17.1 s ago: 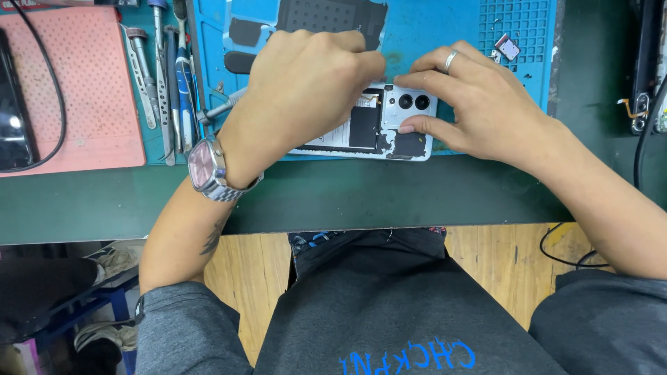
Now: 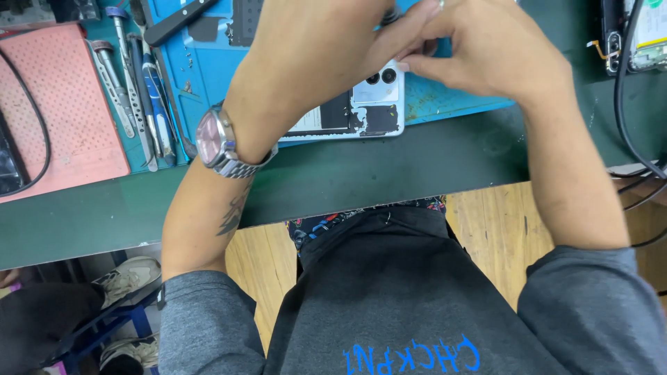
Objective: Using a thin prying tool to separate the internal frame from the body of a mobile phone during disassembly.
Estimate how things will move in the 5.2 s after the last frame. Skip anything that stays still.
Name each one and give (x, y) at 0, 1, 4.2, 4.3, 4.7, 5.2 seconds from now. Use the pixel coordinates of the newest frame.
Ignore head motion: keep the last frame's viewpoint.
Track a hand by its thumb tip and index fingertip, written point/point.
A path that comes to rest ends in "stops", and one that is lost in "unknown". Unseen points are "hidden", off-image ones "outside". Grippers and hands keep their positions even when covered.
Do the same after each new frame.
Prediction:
opened white smartphone: (328, 108) (328, 108) (328, 108) (328, 108) (304, 103) (295, 107)
gray precision screwdriver: (388, 18) (326, 48) hidden (199, 14) (181, 94) (193, 72)
left hand: (429, 7)/(393, 5) (367, 43)/(336, 32) unknown
right hand: (405, 61)/(411, 56) (409, 52)/(417, 61) (404, 46)/(392, 37) (397, 62)/(384, 39) (370, 83)/(382, 47) (363, 76)/(394, 70)

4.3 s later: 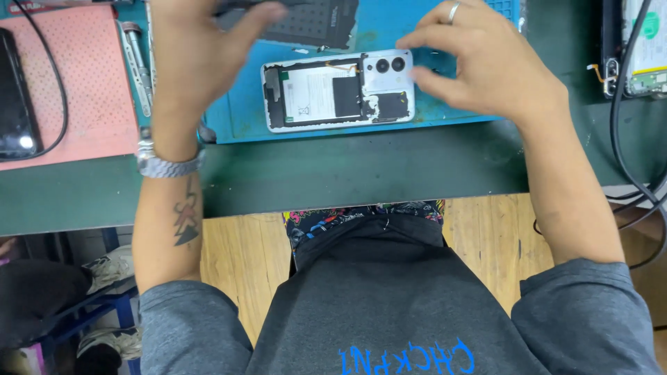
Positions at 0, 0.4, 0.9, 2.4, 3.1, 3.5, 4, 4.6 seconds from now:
opened white smartphone: (339, 92) (330, 93) (325, 95) (337, 111) (341, 120) (345, 118) (344, 118) (356, 114)
gray precision screwdriver: (236, 5) (218, 77) (237, 58) hidden (255, 55) stops
thin metal prying blade with black handle: hidden hidden hidden hidden (301, 107) (309, 113) (313, 114) (322, 112)
left hand: (260, 4)/outside (217, 81)/(205, 73) (222, 61)/(215, 59) (220, 47)/(237, 47) (286, 109)/(298, 103) (285, 124)/(304, 112) (295, 126)/(309, 115) (304, 128)/(314, 111)
right hand: (412, 69)/(402, 47) (384, 87)/(398, 55) (378, 80)/(409, 77) (390, 84)/(381, 61) (391, 85)/(380, 65) (394, 87)/(380, 65) (394, 89)/(383, 66) (415, 68)/(391, 56)

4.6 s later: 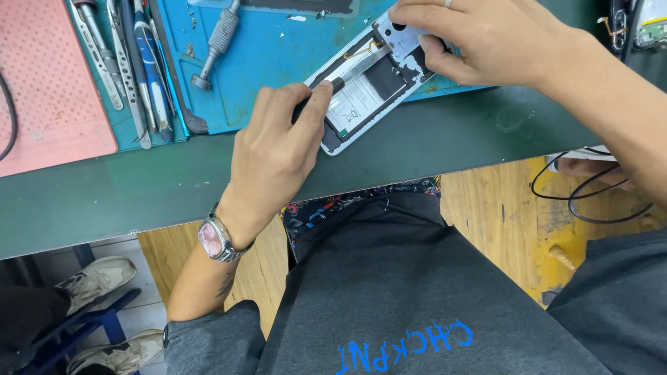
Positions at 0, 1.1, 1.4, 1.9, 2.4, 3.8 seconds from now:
opened white smartphone: (374, 84) (375, 67) (375, 67) (380, 60) (382, 55) (395, 71)
thin metal prying blade with black handle: (336, 84) (310, 65) (320, 36) (324, 30) (352, 16) (272, 96)
left hand: (311, 107)/(324, 84) (282, 73)/(297, 61) (288, 19)/(305, 28) (294, 29)/(318, 22) (334, 12)/outside (268, 108)/(266, 97)
right hand: (426, 28)/(400, 16) (454, 25)/outside (435, 15)/outside (416, 50)/outside (428, 50)/outside (433, 57)/(401, 44)

